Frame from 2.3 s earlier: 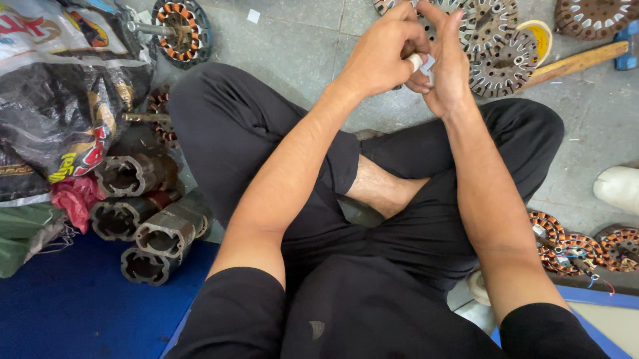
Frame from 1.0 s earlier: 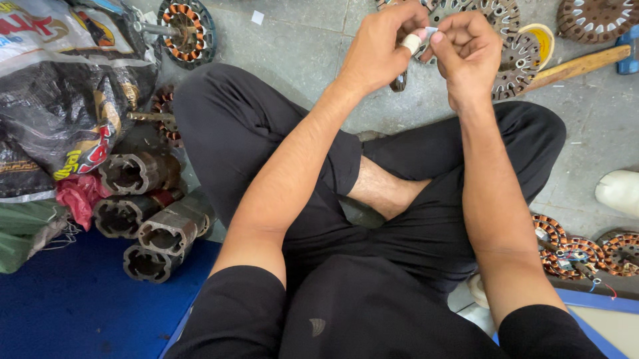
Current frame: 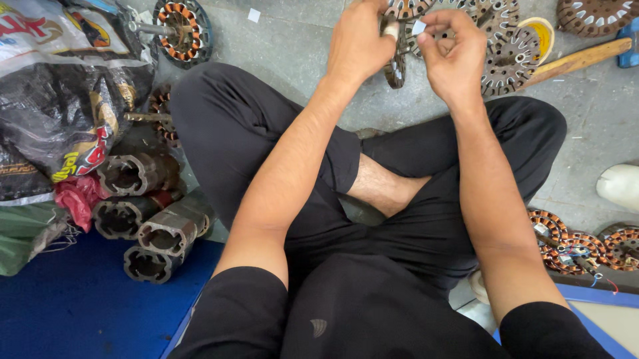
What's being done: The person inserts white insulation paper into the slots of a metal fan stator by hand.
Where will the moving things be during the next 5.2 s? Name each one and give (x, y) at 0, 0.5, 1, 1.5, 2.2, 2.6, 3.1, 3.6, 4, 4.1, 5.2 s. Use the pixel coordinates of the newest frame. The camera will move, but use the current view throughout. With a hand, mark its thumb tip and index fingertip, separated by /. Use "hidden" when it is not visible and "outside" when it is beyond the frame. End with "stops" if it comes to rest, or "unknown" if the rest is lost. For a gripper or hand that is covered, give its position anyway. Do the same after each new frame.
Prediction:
slotted metal fan stator with shaft: (397, 58) (388, 67) (387, 68) (390, 66) (395, 78) (395, 78) (395, 78) (395, 78) (395, 78) (395, 78) (395, 61)
small bunch of white insulation papers: hidden hidden hidden hidden (425, 70) (435, 80) hidden hidden hidden hidden hidden
white insulation paper piece: (418, 28) (394, 55) (393, 59) (393, 57) hidden hidden hidden hidden hidden hidden hidden
white insulation paper piece: hidden hidden hidden hidden hidden hidden (419, 29) (425, 27) (428, 29) (428, 30) (397, 51)
left hand: (393, 30)/(391, 13) (383, 37)/(382, 26) (381, 41)/(383, 33) (379, 41)/(384, 32) (400, 54)/(411, 37) (426, 79)/(434, 69) (413, 32)/(413, 20) (415, 33)/(420, 25) (419, 31)/(422, 25) (419, 32)/(421, 29) (392, 34)/(383, 41)
right hand: (422, 36)/(426, 19) (403, 56)/(403, 50) (401, 62)/(399, 57) (401, 62)/(403, 56) (442, 24)/(413, 43) (472, 16)/(417, 31) (426, 40)/(424, 37) (432, 32)/(437, 26) (435, 29)/(439, 25) (434, 31)/(439, 28) (406, 55)/(407, 46)

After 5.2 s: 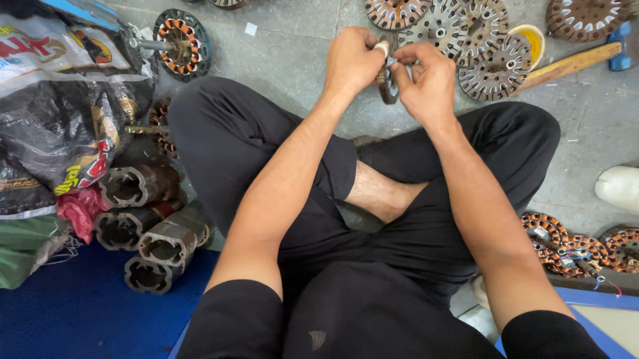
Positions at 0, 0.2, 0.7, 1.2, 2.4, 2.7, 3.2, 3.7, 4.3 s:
white insulation paper piece: hidden hidden hidden hidden hidden (417, 54) (428, 41) (421, 43) (409, 38)
left hand: (384, 44)/(377, 51) (378, 47)/(377, 51) (378, 44)/(376, 44) (373, 59)/(376, 43) (406, 80)/(423, 69) (402, 58)/(421, 41) (416, 41)/(417, 28) (411, 46)/(410, 39) (385, 37)/(389, 23)
right hand: (399, 64)/(400, 56) (397, 62)/(396, 56) (397, 67)/(400, 48) (395, 63)/(397, 55) (469, 12)/(414, 31) (436, 37)/(427, 36) (432, 40)/(437, 40) (425, 43)/(433, 43) (409, 47)/(414, 32)

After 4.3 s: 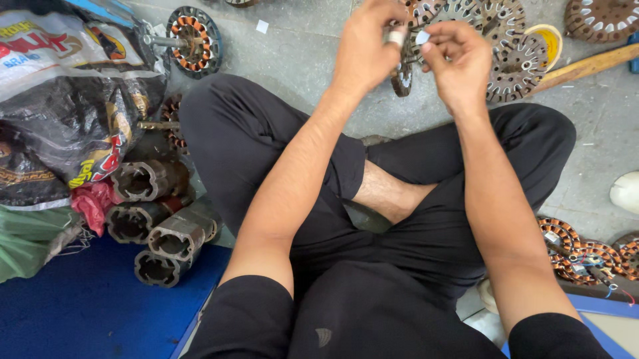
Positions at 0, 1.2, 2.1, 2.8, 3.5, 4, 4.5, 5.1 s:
slotted metal fan stator with shaft: (403, 68) (398, 70) (411, 79) (411, 79) (411, 79) (411, 79) (399, 81) (400, 78)
white insulation paper piece: (422, 38) (399, 61) hidden hidden hidden hidden hidden hidden
white insulation paper piece: hidden hidden (438, 82) (426, 38) (431, 47) (429, 35) (406, 61) (400, 66)
left hand: (398, 36)/(402, 22) (386, 53)/(387, 42) (418, 66)/(428, 55) (418, 32)/(419, 31) (421, 49)/(418, 45) (400, 39)/(404, 17) (397, 52)/(390, 48) (387, 56)/(386, 48)
right hand: (422, 46)/(427, 32) (404, 64)/(405, 62) (461, 26)/(425, 30) (435, 42)/(441, 36) (434, 44)/(439, 47) (431, 41)/(437, 27) (412, 60)/(413, 54) (406, 72)/(410, 60)

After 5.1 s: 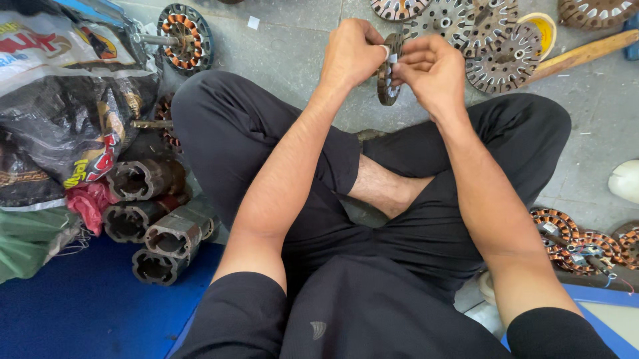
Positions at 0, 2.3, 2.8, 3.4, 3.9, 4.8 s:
bunch of white insulation papers: hidden hidden hidden (435, 63) (447, 69) hidden
white insulation paper piece: hidden hidden hidden hidden (419, 28) (428, 39)
left hand: (379, 49)/(377, 40) (394, 27)/(385, 23) outside (432, 50)/(427, 47) (413, 25)/(419, 15) (422, 41)/(424, 34)

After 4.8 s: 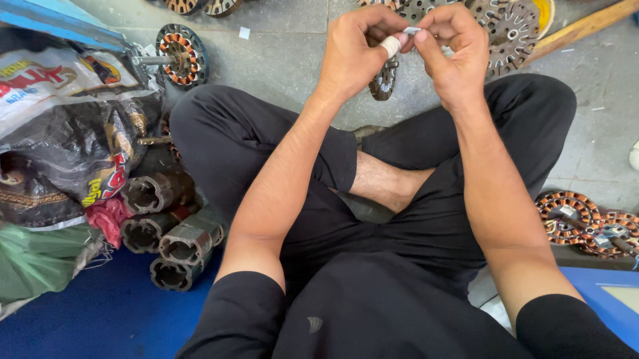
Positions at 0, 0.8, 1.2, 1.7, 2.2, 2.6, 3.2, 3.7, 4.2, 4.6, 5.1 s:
slotted metal fan stator with shaft: (384, 74) (384, 74) (379, 65) (380, 64) (381, 65) (383, 69) (383, 69) (383, 69) (383, 69) (383, 69) (377, 62)
bunch of white insulation papers: hidden (437, 56) hidden hidden hidden (412, 67) (427, 55) (440, 45) (436, 47) (424, 48) hidden
white insulation paper piece: (411, 31) (399, 46) (380, 57) (380, 56) (379, 63) hidden hidden hidden hidden hidden hidden
white insulation paper piece: hidden hidden hidden hidden hidden hidden (398, 25) (404, 28) (396, 40) (398, 32) (381, 52)
left hand: (405, 34)/(406, 27) (388, 51)/(390, 42) (367, 46)/(363, 36) (366, 47)/(366, 40) (362, 58)/(364, 41) (378, 47)/(381, 32) (394, 24)/(390, 16) (397, 28)/(395, 23) (388, 40)/(385, 39) (384, 28)/(382, 23) (373, 35)/(370, 44)
right hand: (420, 32)/(426, 29) (403, 48)/(403, 38) (387, 60)/(388, 51) (387, 67)/(391, 46) (385, 61)/(388, 53) (418, 24)/(393, 29) (418, 24)/(412, 25) (409, 29)/(412, 25) (399, 38)/(403, 34) (403, 38)/(405, 26) (388, 53)/(387, 47)

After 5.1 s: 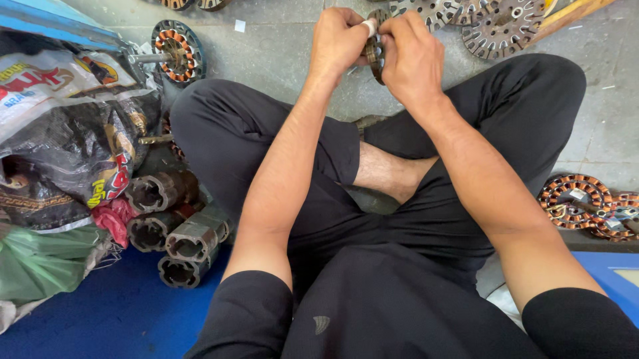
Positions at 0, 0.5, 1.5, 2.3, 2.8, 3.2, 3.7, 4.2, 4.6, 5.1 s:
white insulation paper piece: hidden hidden hidden (394, 7) (404, 11) (406, 21) (397, 19) (378, 44) stops
left hand: (371, 20)/(368, 31) (371, 24)/(366, 31) (357, 43)/(365, 27) (387, 11)/(387, 7) (395, 16)/(396, 10) (399, 24)/(397, 17) (386, 20)/(383, 11) (371, 28)/(368, 31) (367, 30)/(368, 29) (356, 40)/(364, 21)
right hand: (387, 38)/(386, 32) (385, 43)/(383, 38) (384, 47)/(386, 40) (401, 19)/outside (409, 12)/(413, 9) (412, 22)/(416, 22) (402, 30)/(404, 16) (385, 46)/(386, 39) (387, 47)/(390, 39) (385, 44)/(385, 40)

